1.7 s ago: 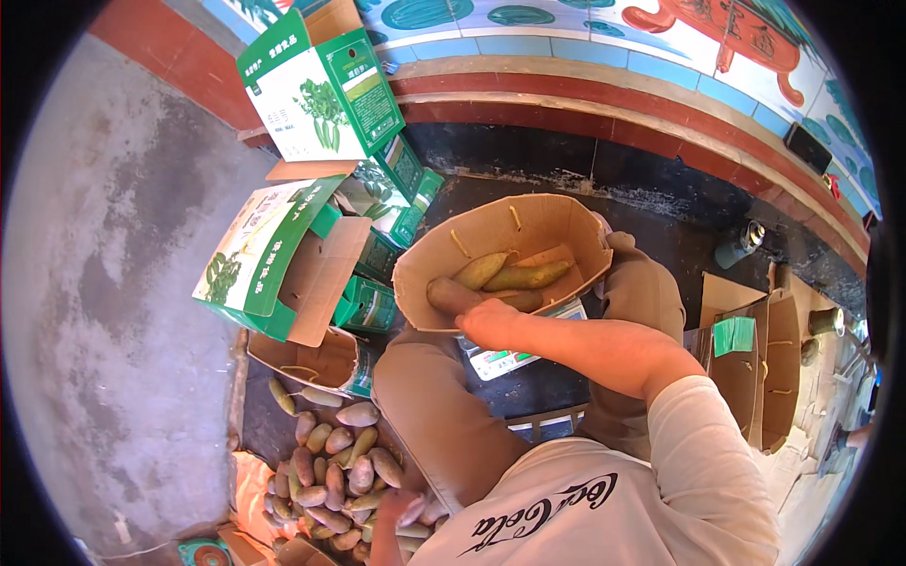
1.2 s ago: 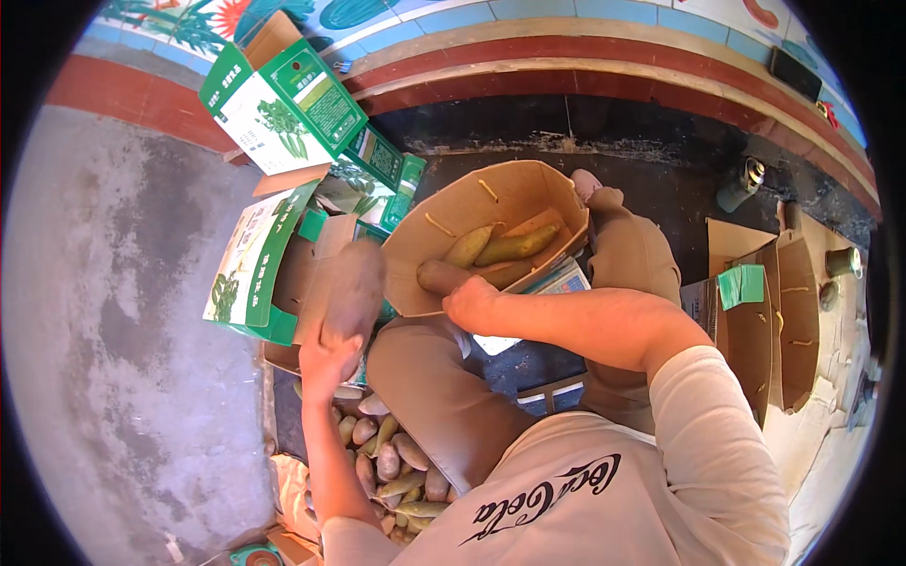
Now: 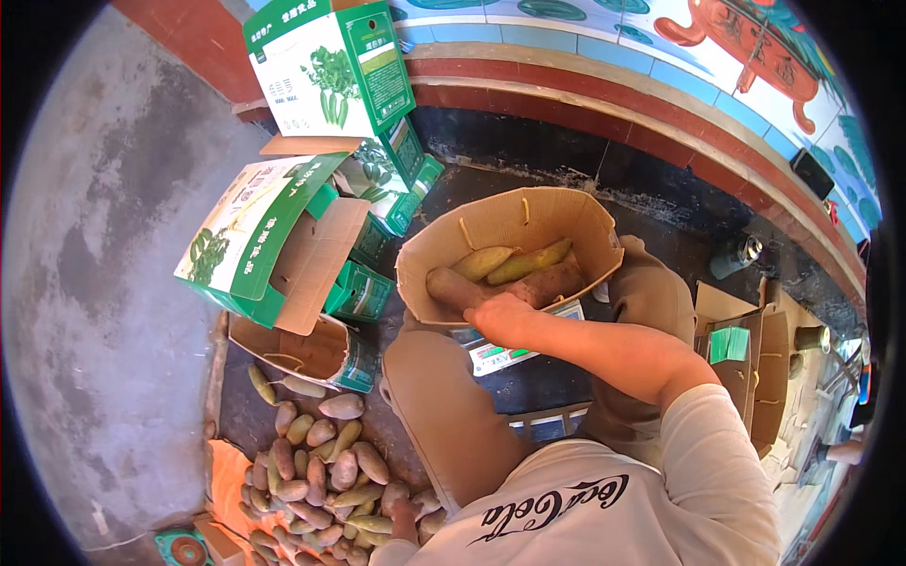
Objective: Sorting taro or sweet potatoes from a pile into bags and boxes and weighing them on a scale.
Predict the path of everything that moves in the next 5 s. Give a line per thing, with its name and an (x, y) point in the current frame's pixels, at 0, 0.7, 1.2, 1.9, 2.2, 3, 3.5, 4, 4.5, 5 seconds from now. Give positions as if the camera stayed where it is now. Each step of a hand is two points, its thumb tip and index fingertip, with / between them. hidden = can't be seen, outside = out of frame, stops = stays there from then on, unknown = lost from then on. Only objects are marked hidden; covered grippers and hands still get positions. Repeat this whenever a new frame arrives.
tan tapered sweet potato: hidden hidden hidden (446, 529) (410, 499) (528, 245) stops
left hand: (420, 495)/(409, 491) (453, 492)/(438, 490) (460, 489)/(447, 487) (452, 481)/(442, 481) (422, 466)/(411, 466) (372, 361)/(365, 344) (394, 471)/(366, 461) (412, 467)/(382, 459) (390, 463)/(361, 462) (395, 459)/(391, 470)

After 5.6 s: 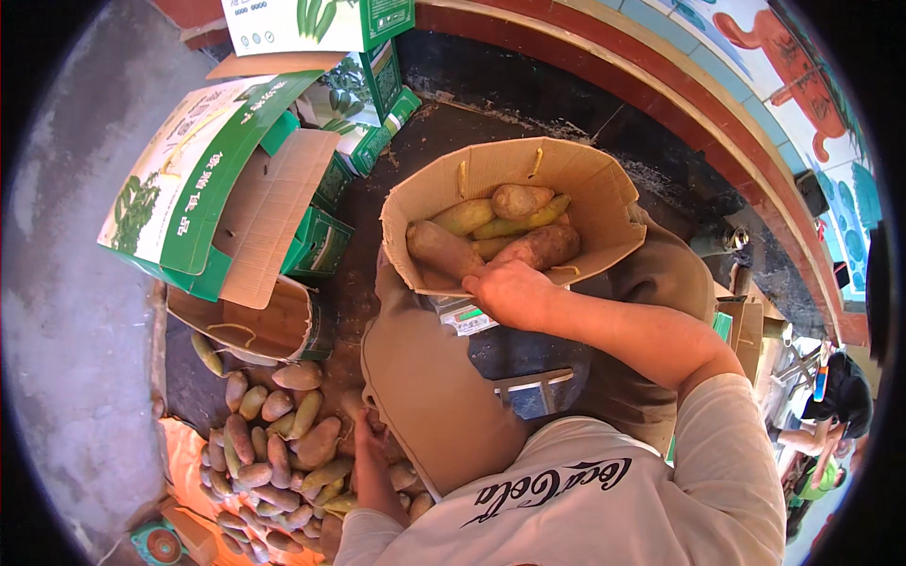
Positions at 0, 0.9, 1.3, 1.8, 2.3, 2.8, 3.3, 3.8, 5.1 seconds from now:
pale oblong sweet potato: (355, 408) (479, 238) stops
left hand: (367, 409)/(373, 408) (373, 258)/(354, 222) (331, 375)/(328, 368) (363, 443)/(355, 443) (389, 469)/(360, 459) (385, 467)/(359, 452) (373, 469)/(361, 458) (385, 463)/(368, 448) (359, 411)/(335, 409)
right hand: (486, 301)/(484, 293) (472, 296)/(465, 291) (465, 295)/(460, 290) (474, 294)/(468, 285) (475, 298)/(475, 286) (481, 299)/(480, 284) (482, 297)/(483, 289) (484, 296)/(484, 290) (472, 297)/(463, 287)

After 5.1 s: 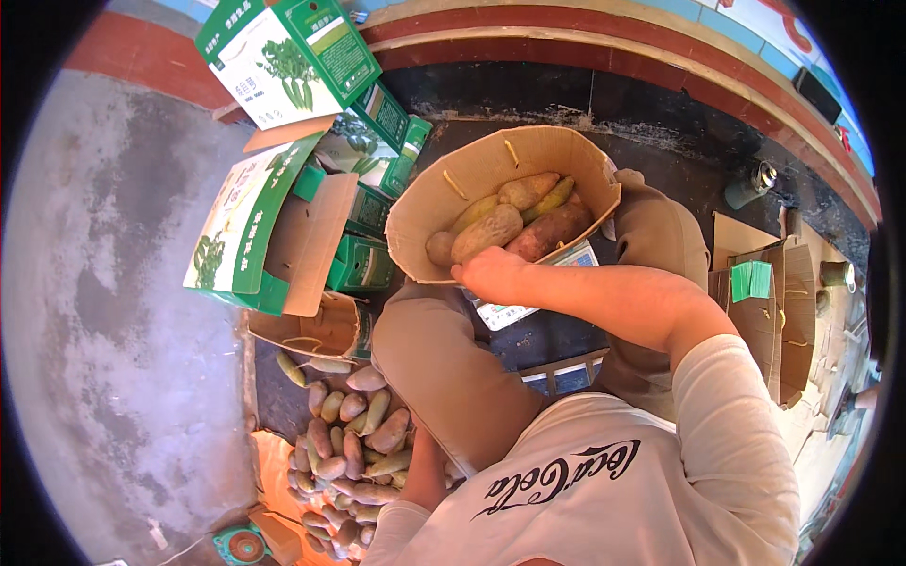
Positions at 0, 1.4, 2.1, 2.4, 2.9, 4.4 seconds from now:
plump brown sweet potato: (440, 457) (440, 457) (553, 197) stops
green and white carton with green flaps: (750, 311) (750, 311) (750, 311) (750, 311) (750, 311) (753, 349)
left hand: (427, 405)/(407, 405) (362, 264)/(351, 248) (324, 280)/(328, 272) (323, 279)/(327, 270) (320, 281)/(326, 271) (343, 269)/(351, 261)
right hand: (481, 285)/(473, 278) (482, 291)/(476, 285) (490, 244)/(494, 235) (499, 240)/(500, 233) (497, 252)/(496, 235) (767, 336)/(781, 331)

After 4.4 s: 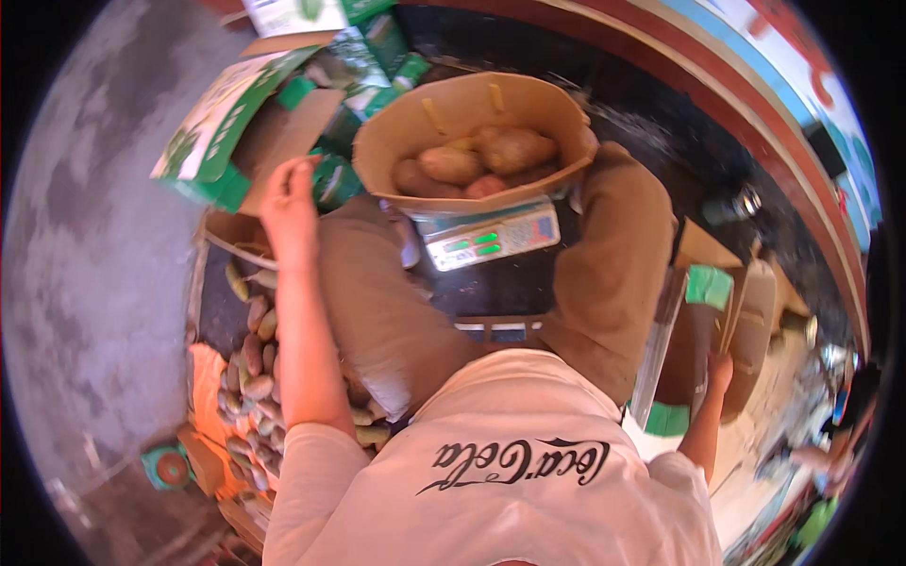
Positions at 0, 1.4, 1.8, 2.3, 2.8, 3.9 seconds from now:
green and white carton with green flaps: (687, 347) outside outside (136, 90) (203, 101) (195, 106)
green and white carton with brown flaps: (747, 337) hidden hidden hidden outside (158, 41)
left hand: (290, 173)/(300, 167) (455, 271)/(393, 205) (339, 248)/(265, 234) (355, 257)/(301, 230) (346, 268)/(302, 241) (339, 261)/(309, 230)

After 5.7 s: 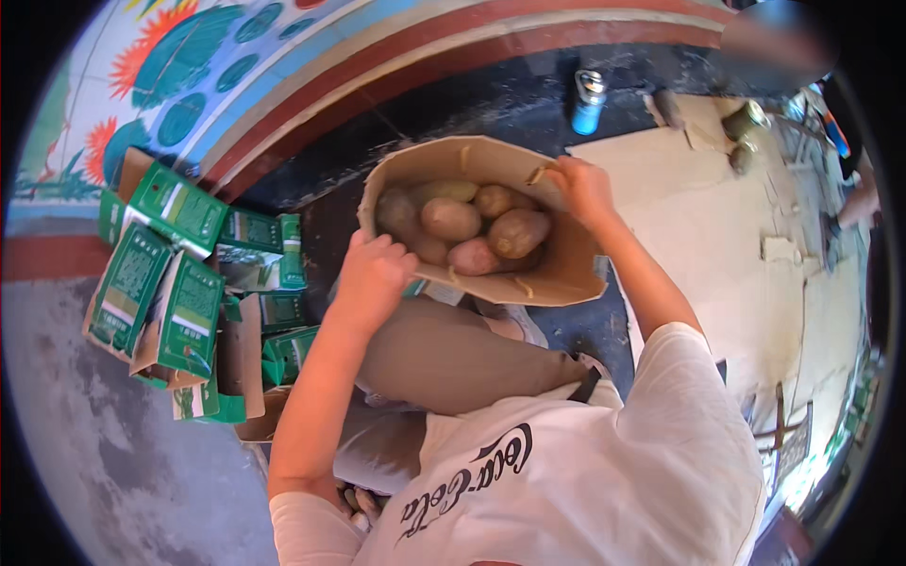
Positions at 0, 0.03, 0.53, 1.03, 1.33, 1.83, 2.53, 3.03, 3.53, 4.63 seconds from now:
open cardboard box with yellow rope handles: (481, 222) (504, 223) (722, 347) (683, 350) (683, 350) hidden hidden hidden hidden hidden
green and white carton with brown flaps: (127, 290) (127, 290) (127, 290) (127, 290) (127, 290) (127, 290) (135, 283) (108, 284) (293, 240) (353, 290)
left hand: (412, 276)/(407, 275) (435, 273)/(432, 273) (643, 324)/(638, 320) (333, 276)/(331, 266) (289, 318)/(290, 313) (277, 330)/(277, 324) (120, 310)/(116, 326) (71, 347)/(84, 353) (152, 333)/(160, 332) (313, 343)/(292, 330)
right hand: (551, 175)/(559, 173) (577, 181)/(586, 179) (772, 327)/(774, 327) (723, 214)/(716, 202) (604, 175)/(594, 163) (345, 221)/(337, 214) (340, 260)/(335, 252) (333, 251)/(328, 242) (351, 124)/(352, 149) (383, 259)/(366, 230)

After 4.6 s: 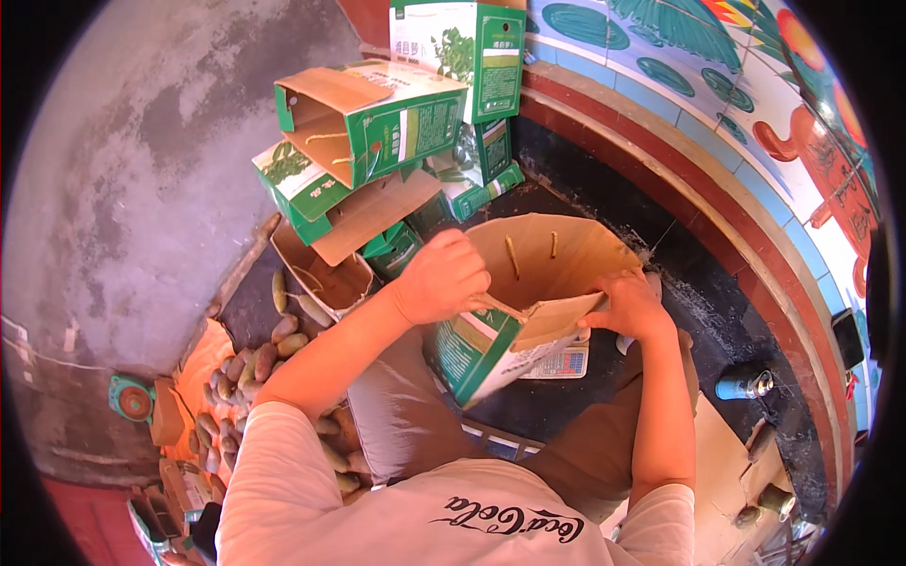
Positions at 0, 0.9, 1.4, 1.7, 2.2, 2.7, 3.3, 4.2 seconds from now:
green and white carton with brown flaps: (531, 304) (554, 277) (549, 281) (547, 283) (549, 290) (547, 290) (538, 289) (542, 283)
left hand: (477, 308)/(484, 284) (478, 286)/(464, 251) (399, 247)/(395, 238) (374, 313)/(372, 308) (442, 350)/(438, 349) (458, 371)/(452, 369) (415, 398)/(406, 396) (476, 286)/(449, 257)
right hand: (588, 326)/(598, 291) (534, 314)/(541, 306) (528, 327)/(529, 320) (529, 328)/(528, 325) (534, 335)/(536, 329) (534, 341)/(534, 333) (522, 340)/(524, 333) (523, 331)/(523, 328)

